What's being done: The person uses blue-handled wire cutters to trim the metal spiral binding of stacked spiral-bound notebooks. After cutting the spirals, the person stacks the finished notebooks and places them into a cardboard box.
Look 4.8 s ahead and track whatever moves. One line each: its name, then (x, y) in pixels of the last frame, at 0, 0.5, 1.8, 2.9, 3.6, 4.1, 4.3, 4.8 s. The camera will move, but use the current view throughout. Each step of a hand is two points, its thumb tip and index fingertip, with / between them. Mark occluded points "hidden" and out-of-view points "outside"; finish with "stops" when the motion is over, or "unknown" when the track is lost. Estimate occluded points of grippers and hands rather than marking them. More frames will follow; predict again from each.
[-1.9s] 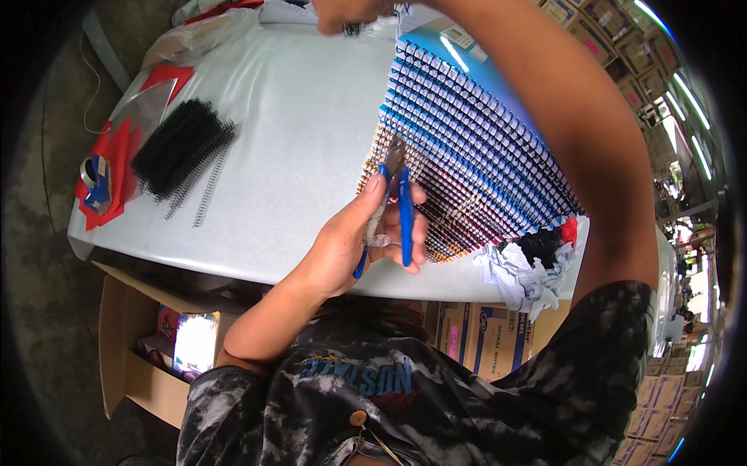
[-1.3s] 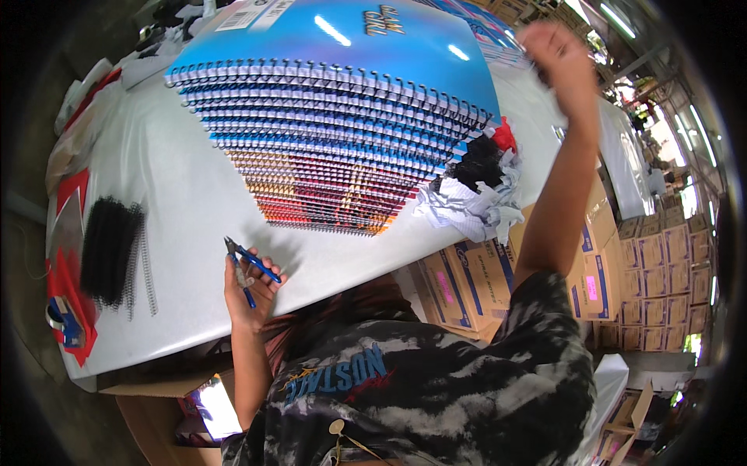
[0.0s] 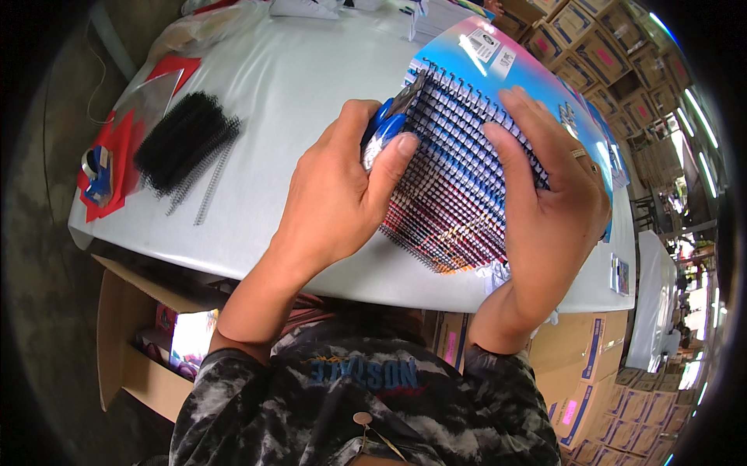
blue-handled wire cutters: (391, 116) (395, 138) (383, 157) (393, 171) (401, 147) (392, 159) (382, 187) (380, 189)
left hand: (404, 136)/(383, 125) (369, 112)/(418, 155) (370, 126)/(422, 172) (377, 154)/(414, 182) (385, 161)/(406, 180) (399, 171)/(393, 176) (353, 153)/(424, 190) (354, 155)/(422, 194)
right hand: (506, 132)/(513, 100) (509, 131)/(515, 98) (489, 141)/(512, 91) (478, 166)/(503, 92) (474, 166)/(487, 84) (475, 168)/(488, 84) (470, 171)/(486, 79) (485, 171)/(495, 82)

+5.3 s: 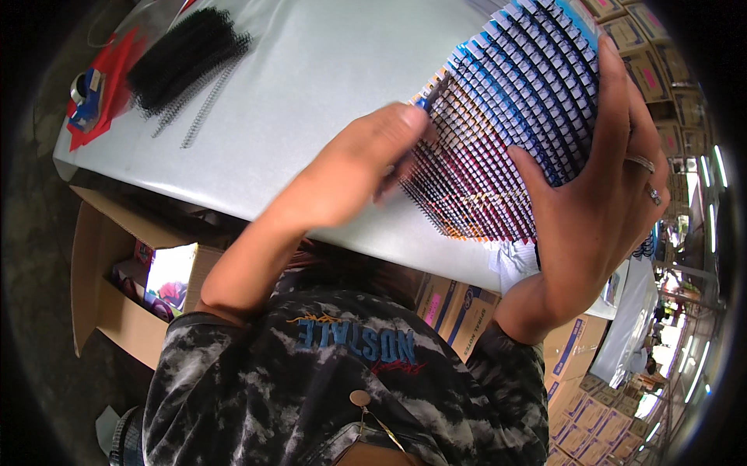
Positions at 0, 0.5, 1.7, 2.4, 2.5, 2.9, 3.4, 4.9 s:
blue-handled wire cutters: (425, 105) (293, 138) (380, 185) (353, 164) (349, 161) (336, 151) (297, 85) (380, 119)
stack of blue and pink spiral notebooks: (537, 91) (537, 91) (547, 121) (519, 73) (487, 63) (514, 75) (517, 83) (517, 83)
stack of red and orange spiral notebooks: (467, 184) (467, 184) (455, 172) (451, 184) (430, 178) (451, 189) (460, 173) (460, 173)
left hand: (422, 120)/(425, 137) (300, 136)/(309, 136) (403, 180)/(378, 155) (405, 53)/(408, 64) (361, 41)/(364, 51) (344, 151)/(355, 146) (298, 55)/(313, 69) (355, 83)/(413, 126)
right hand: (534, 153)/(593, 59) (525, 266)/(530, 250) (550, 196)/(543, 173) (398, 233)/(404, 197) (472, 205)/(468, 189) (514, 157)/(491, 135) (536, 216)/(537, 190) (382, 25)/(374, 21)

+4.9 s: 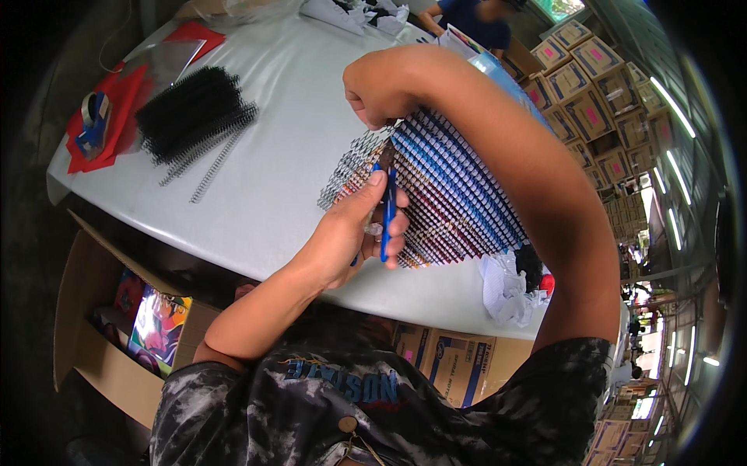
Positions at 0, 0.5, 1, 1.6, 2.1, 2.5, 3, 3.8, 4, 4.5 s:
blue-handled wire cutters: (385, 195) (386, 185) (389, 179) (401, 172) (411, 174) (407, 158) (419, 169) (436, 140) (436, 155) (411, 161)
bunch of black spiral wire offcuts: hidden (400, 108) (401, 105) (403, 100) (405, 106) (404, 97) (406, 96) (396, 78) (392, 75) (372, 37)
left hand: (371, 168)/(406, 199) (373, 157)/(411, 190) (372, 148)/(412, 187) (384, 144)/(421, 185) (394, 146)/(433, 183) (372, 131)/(430, 170) (400, 135)/(442, 182) (402, 100)/(463, 152) (411, 117)/(461, 171) (387, 130)/(439, 168)
right hand: (385, 121)/(377, 116) (389, 119)/(385, 113) (388, 116)/(384, 107) (399, 107)/(407, 97) (389, 105)/(388, 86) (384, 96)/(379, 80) (386, 95)/(383, 78) (355, 73)/(380, 71) (348, 67)/(373, 70) (347, 24)/(353, 17)

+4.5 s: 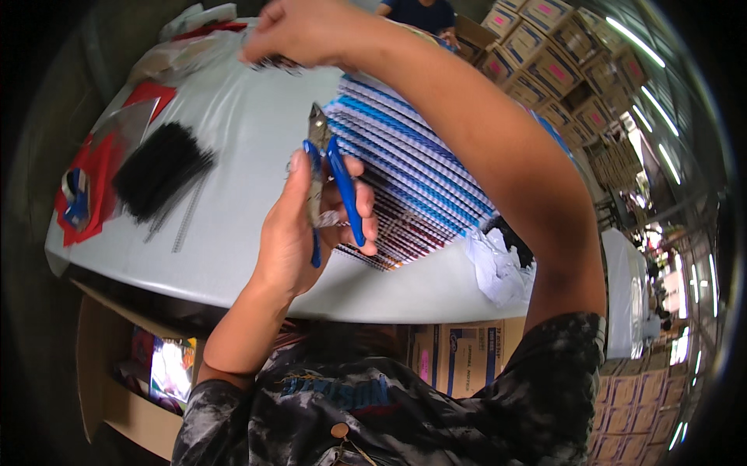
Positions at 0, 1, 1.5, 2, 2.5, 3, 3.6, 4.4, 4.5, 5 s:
blue-handled wire cutters: (326, 172) (263, 210) (309, 212) (306, 196) (297, 214) (306, 205) (308, 201) (311, 170) (317, 182) (313, 159)
left hand: (291, 151)/(360, 171) (230, 197)/(278, 198) (283, 192)/(349, 208) (308, 192)/(335, 209) (281, 196)/(340, 224) (288, 176)/(354, 205) (289, 169)/(357, 196) (325, 171)/(328, 185) (314, 167)/(349, 196) (319, 162)/(333, 180)
right hand: (249, 62)/(258, 51) (579, 127)/(572, 123) (399, 189)/(407, 92) (400, 197)/(404, 96) (391, 177)/(405, 96) (392, 173)/(405, 96) (383, 170)/(396, 95) (389, 158)/(396, 100) (393, 155)/(402, 98) (399, 145)/(405, 94)

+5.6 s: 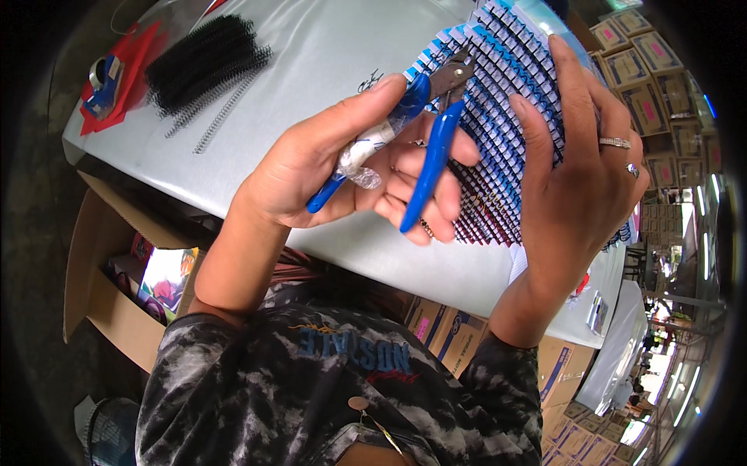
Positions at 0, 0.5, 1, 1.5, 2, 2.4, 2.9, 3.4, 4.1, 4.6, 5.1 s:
blue-handled wire cutters: (420, 128) (439, 119) (465, 54) (457, 82) (511, 74) (270, 123) (233, 147) stops
stack of blue and pink spiral notebooks: (519, 82) (519, 82) (519, 82) (519, 82) (519, 82) (519, 82) (529, 114) (425, 26) (465, 33) (480, 46) (494, 47)
stack of red and orange spiral notebooks: (481, 204) (481, 204) (481, 204) (481, 204) (481, 204) (481, 204) (406, 150) (353, 150) (349, 131) stops
left hand: (384, 64)/(468, 152) (377, 65)/(470, 165) (433, 69)/(424, 101) (402, 30)/(460, 120) (437, 101)/(432, 123) (291, 134)/(270, 107) (391, 158)/(349, 137) (319, 57)/(340, 72) outside outside outside
right hand: (526, 104)/(547, 57) (553, 81)/(558, 48) (557, 94)/(559, 61) (561, 93)/(560, 61) (606, 131)/(606, 88) (581, 185)/(566, 156) (495, 173)/(476, 150) (421, 172)/(412, 145) (608, 94)/(538, 54) (594, 80)/(531, 46) (586, 77)/(529, 46)

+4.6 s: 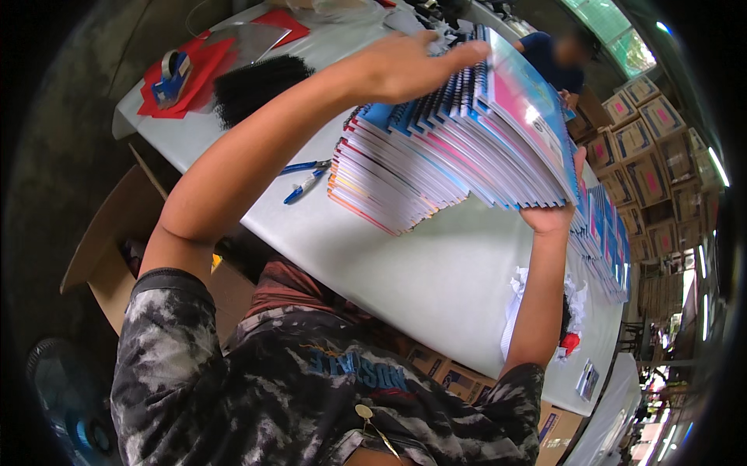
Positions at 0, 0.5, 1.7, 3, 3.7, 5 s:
stack of blue and pink spiral notebooks: (490, 128) (500, 129) (503, 138) (554, 185) (552, 293) (544, 288)
left hand: (478, 49)/(434, 36) (469, 48)/(437, 55) (461, 74)/(424, 53) (577, 147)/(497, 95) (448, 309)/(479, 217) (460, 297)/(443, 256)
right hand: (583, 152)/(535, 126) (576, 150)/(533, 127) (574, 162)/(534, 135) (573, 236)/(557, 193) (467, 334)/(491, 305) (486, 330)/(471, 304)

